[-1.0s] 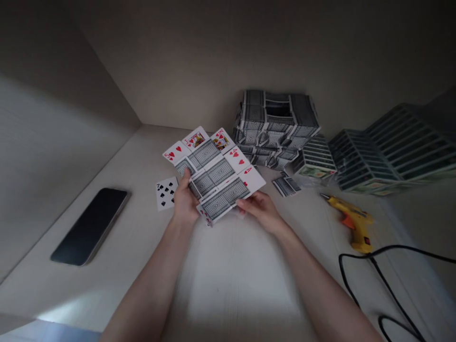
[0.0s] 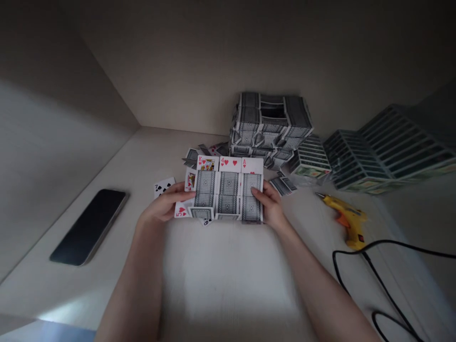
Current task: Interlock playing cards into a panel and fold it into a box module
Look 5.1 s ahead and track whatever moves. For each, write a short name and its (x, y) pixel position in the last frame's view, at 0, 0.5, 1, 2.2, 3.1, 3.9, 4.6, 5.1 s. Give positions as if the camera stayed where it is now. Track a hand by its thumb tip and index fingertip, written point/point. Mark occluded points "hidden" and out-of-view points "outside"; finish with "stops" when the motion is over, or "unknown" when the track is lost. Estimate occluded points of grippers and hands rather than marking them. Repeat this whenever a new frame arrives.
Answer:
interlocked playing card panel: (225, 190) (230, 190) (230, 190) (232, 199) (232, 202) (231, 208) (229, 231) (231, 186)
left hand: (198, 192)/(203, 184) (210, 185)/(209, 182) (212, 187)/(210, 182) (213, 181)/(214, 173) (218, 190)/(215, 178) (190, 168)/(212, 178) (219, 203)/(224, 205) (215, 183)/(217, 180)
right hand: (253, 189)/(250, 183) (255, 184)/(251, 184) (254, 185)/(251, 181) (257, 186)/(258, 177) (254, 186)/(254, 182) (254, 194)/(254, 193) (248, 194)/(244, 184) (258, 184)/(243, 186)

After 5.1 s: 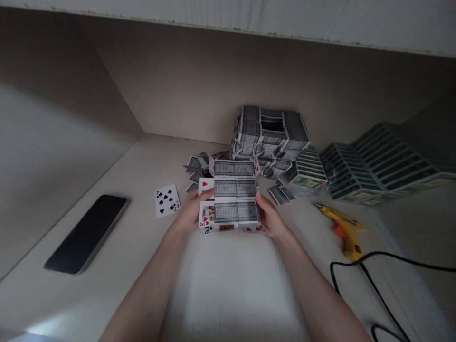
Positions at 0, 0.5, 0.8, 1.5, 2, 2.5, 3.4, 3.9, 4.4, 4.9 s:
interlocked playing card panel: (232, 195) (233, 213) (234, 210) (240, 214) (240, 217) (240, 216) (242, 222) (245, 225) (243, 222) (246, 227)
left hand: (216, 192)/(218, 188) (219, 205)/(221, 200) (206, 189)/(213, 194) (213, 203)/(223, 204) (227, 211)/(232, 206) (228, 209)/(224, 210) (229, 206)/(224, 215) (231, 222)/(231, 215) (234, 218)/(225, 218) (238, 224)/(231, 221)
right hand: (258, 193)/(243, 195) (250, 198)/(242, 195) (251, 197)/(245, 194) (245, 209)/(242, 194) (242, 209)/(241, 196) (240, 209)/(241, 200) (258, 215)/(249, 206) (255, 217)/(249, 210) (252, 215)/(248, 208) (252, 219)/(247, 212)

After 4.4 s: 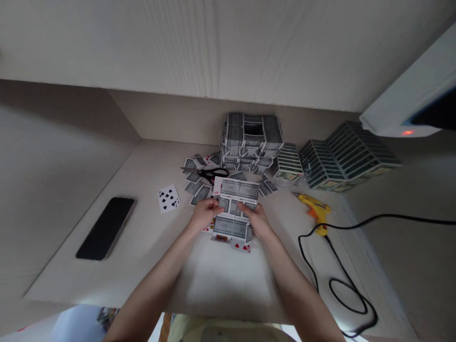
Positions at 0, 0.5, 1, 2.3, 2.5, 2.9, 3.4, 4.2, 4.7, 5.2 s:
interlocked playing card panel: (234, 212) (236, 216) (235, 215) (239, 198) (240, 199) (239, 199) (240, 198) (239, 197) (239, 197) (230, 214)
left hand: (226, 209)/(219, 210) (229, 214)/(224, 212) (229, 204)/(228, 204) (221, 224)/(226, 216) (222, 225)/(227, 217) (223, 218)/(222, 217) (227, 208)/(220, 211) (227, 219)/(219, 217) (226, 213)/(219, 216) (206, 191)/(214, 191)
right hand: (239, 206)/(238, 201) (239, 209)/(237, 204) (240, 207)/(236, 202) (239, 213)/(238, 205) (236, 214)/(238, 206) (236, 213)/(237, 205) (236, 211)/(237, 203) (237, 209)/(239, 201) (238, 210)/(239, 201) (244, 228)/(232, 213)

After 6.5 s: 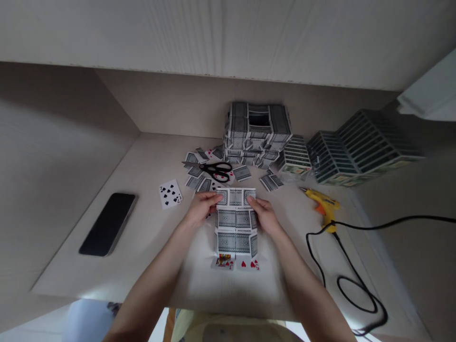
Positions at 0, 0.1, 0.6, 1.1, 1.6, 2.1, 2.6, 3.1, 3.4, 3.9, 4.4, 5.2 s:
interlocked playing card panel: (236, 225) (235, 226) (234, 229) (240, 221) (244, 215) (241, 217) (239, 222) (248, 200) (252, 199) (232, 189) (233, 201) (235, 202)
left hand: (224, 197)/(224, 198) (225, 198)/(224, 195) (220, 192)/(219, 199) (210, 186)/(220, 192) (222, 209)/(214, 189) (224, 202)/(227, 192) (220, 192)/(222, 203) (210, 190)/(231, 197) (232, 227)/(238, 207) (212, 192)/(213, 186) (211, 202)/(215, 179) (209, 188)/(215, 175)
right hand: (248, 199)/(241, 203) (248, 200)/(240, 204) (245, 201)/(238, 207) (254, 194)/(247, 194) (260, 190)/(254, 189) (257, 191)/(250, 190) (255, 192)/(247, 192) (273, 189)/(268, 186) (276, 190)/(271, 186) (261, 197)/(259, 187) (255, 195)/(250, 193) (254, 195)/(250, 193)

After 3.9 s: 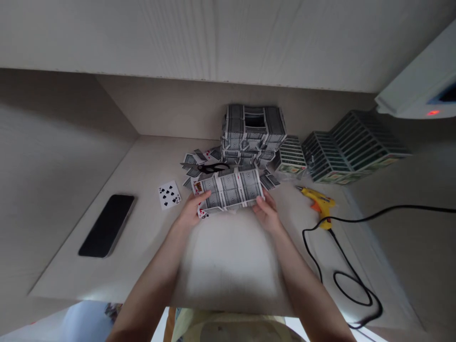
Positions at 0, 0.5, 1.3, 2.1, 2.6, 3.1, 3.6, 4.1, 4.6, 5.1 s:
interlocked playing card panel: (230, 189) (231, 201) (233, 202) (230, 204) (231, 206) (219, 198) (219, 200) stops
nine of spades playing card: hidden hidden hidden hidden (251, 180) (266, 183) (266, 191) stops
left hand: (210, 192)/(211, 187) (210, 202)/(214, 180) (207, 187)/(213, 176) (204, 183)/(219, 183) (215, 197)/(220, 187) (198, 188)/(200, 188) (202, 189)/(205, 185) (203, 188)/(207, 186) (205, 189)/(210, 184) (205, 197)/(208, 180)
right hand: (258, 196)/(256, 187) (253, 195)/(248, 192) (252, 195)/(248, 192) (249, 194)/(244, 195) (263, 189)/(261, 187) (265, 189)/(268, 189) (264, 191)/(267, 180) (265, 188)/(271, 182) (263, 189)/(270, 183) (257, 190)/(256, 196)

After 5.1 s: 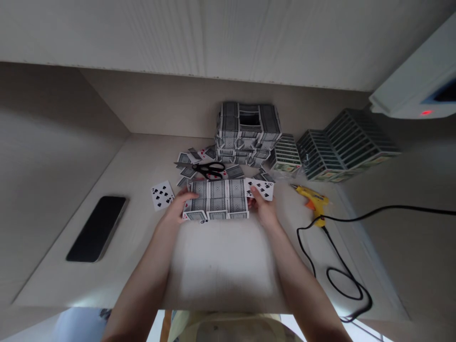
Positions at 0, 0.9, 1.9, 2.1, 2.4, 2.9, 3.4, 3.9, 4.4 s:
nine of spades playing card: (259, 189) (259, 191) (256, 197) (257, 197) (257, 198) (255, 198) (253, 197) stops
right hand: (252, 189)/(252, 195) (252, 191)/(258, 204) (257, 198)/(256, 195) (257, 199)/(257, 197) (256, 199)/(256, 197) (254, 199)/(254, 200) (249, 197)/(253, 202) (245, 198)/(251, 199) (243, 200)/(248, 199)

